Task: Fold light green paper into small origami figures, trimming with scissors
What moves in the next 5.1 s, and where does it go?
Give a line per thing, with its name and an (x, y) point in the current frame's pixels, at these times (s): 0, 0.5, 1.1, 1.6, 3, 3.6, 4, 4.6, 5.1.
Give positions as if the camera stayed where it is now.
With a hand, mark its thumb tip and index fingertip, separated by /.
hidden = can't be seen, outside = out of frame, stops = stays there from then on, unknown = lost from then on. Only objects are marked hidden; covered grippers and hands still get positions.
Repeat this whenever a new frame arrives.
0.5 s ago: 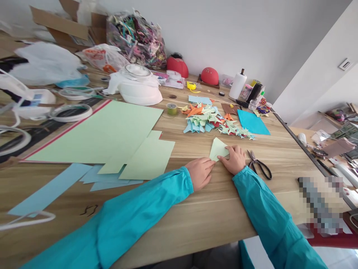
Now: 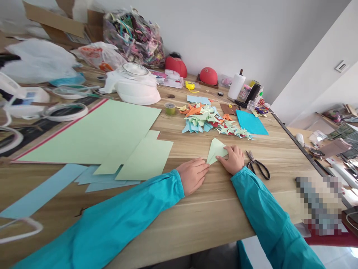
folded light green paper: (216, 150) (215, 150) (216, 149) (216, 150) (228, 139) (231, 140) (228, 139) (224, 137) (224, 143)
left hand: (205, 178)/(211, 171) (200, 178)/(207, 174) (202, 176)/(210, 170) (205, 157)/(212, 155) (214, 156)/(217, 153) (220, 153)/(216, 161) (220, 153)/(214, 160) (217, 152)/(212, 158) (221, 160)/(216, 164)
right hand: (217, 157)/(224, 148) (217, 157)/(224, 148) (217, 157)/(224, 148) (217, 157)/(223, 147) (218, 152)/(219, 158) (216, 156)/(216, 161) (222, 150)/(221, 156) (238, 141)/(234, 147) (215, 156)/(215, 160)

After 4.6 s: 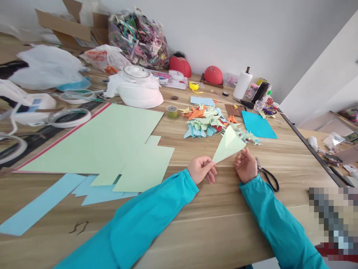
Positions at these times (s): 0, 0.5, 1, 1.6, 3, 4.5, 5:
folded light green paper: (229, 145) (228, 151) (233, 152) (236, 151) (243, 153) (220, 145) (218, 145)
left hand: (220, 162)/(215, 168) (225, 170)/(219, 174) (224, 171)/(218, 175) (221, 170)/(217, 175) (224, 171)/(220, 176) (217, 161)/(213, 164) (214, 155)/(210, 158)
right hand: (244, 148)/(240, 155) (218, 166)/(219, 169) (220, 162)/(221, 163) (226, 157)/(230, 162) (224, 162)/(225, 160) (216, 169)/(216, 174) (216, 169)/(217, 177)

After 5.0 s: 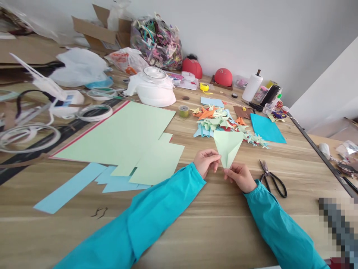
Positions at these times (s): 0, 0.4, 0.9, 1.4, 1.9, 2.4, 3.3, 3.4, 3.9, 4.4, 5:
folded light green paper: (228, 146) (225, 147) (224, 148) (224, 148) (227, 147) (222, 146) (217, 148) (216, 147) (226, 152) (227, 155) (227, 155)
left hand: (224, 156)/(219, 158) (218, 149)/(214, 151) (213, 145)/(210, 146) (212, 143)/(210, 145) (208, 139)/(208, 143) (232, 164)/(224, 170) (223, 153)/(217, 163) (223, 152)/(217, 163) (230, 167)/(226, 170) (228, 170)/(227, 173) (227, 171)/(225, 174)
right hand: (225, 170)/(225, 178) (223, 171)/(224, 178) (223, 172)/(224, 178) (223, 172)/(224, 178) (223, 171)/(224, 177) (222, 172)/(221, 177) (220, 174)/(226, 182) (220, 175)/(226, 182) (229, 165)/(230, 167) (233, 163)/(234, 166) (242, 157)/(240, 160)

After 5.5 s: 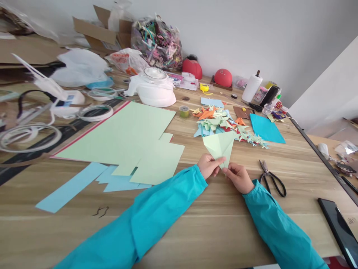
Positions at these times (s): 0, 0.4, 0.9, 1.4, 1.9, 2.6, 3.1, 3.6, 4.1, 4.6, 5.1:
folded light green paper: (221, 146) (219, 149) (224, 146) (226, 152) (231, 153) (228, 177) (225, 163) (221, 165) (220, 159) stops
left hand: (227, 157)/(219, 170) (210, 139)/(207, 155) (228, 160)/(223, 165) (222, 162)/(222, 163) (221, 155)/(217, 156) (223, 161)/(223, 152) (226, 161)/(225, 158) (216, 168)/(217, 170) (215, 166)/(214, 168) stops
right hand: (223, 169)/(227, 177) (224, 170)/(227, 178) (224, 168)/(229, 177) (232, 162)/(233, 162) (233, 161)/(234, 166) (245, 155)/(235, 161) (234, 163)/(233, 161) (229, 169)/(224, 171) (227, 166)/(225, 169) (225, 164)/(228, 169) (225, 164)/(229, 170)

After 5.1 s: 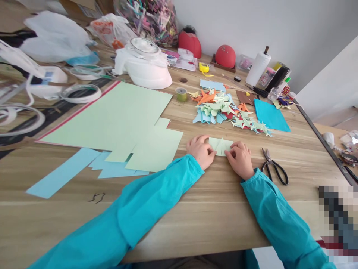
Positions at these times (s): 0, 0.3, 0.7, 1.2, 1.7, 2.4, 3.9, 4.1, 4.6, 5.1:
left hand: (215, 151)/(212, 155) (215, 151)/(212, 155) (215, 152)/(211, 156) (215, 152)/(211, 156) (214, 153)/(218, 144) (215, 152)/(221, 147) (211, 153)/(210, 156) (210, 153)/(209, 156) (212, 157)/(217, 158) (220, 161)/(223, 155)
right hand: (226, 152)/(230, 158) (226, 152)/(230, 158) (226, 153)/(230, 159) (226, 153)/(231, 159) (226, 153)/(231, 158) (226, 152)/(223, 150) (225, 153)/(220, 149) unknown

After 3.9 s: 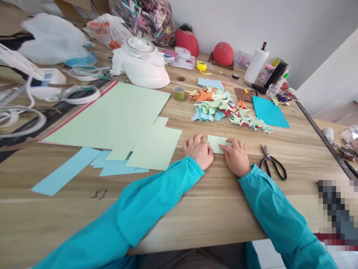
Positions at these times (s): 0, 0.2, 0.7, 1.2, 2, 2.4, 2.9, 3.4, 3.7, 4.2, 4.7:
left hand: (210, 150)/(208, 153) (209, 150)/(208, 153) (211, 154)/(216, 155) (219, 158)/(221, 152) (220, 160)/(221, 153) (222, 158)/(219, 157) (222, 158)/(219, 157) (219, 154)/(220, 151) stops

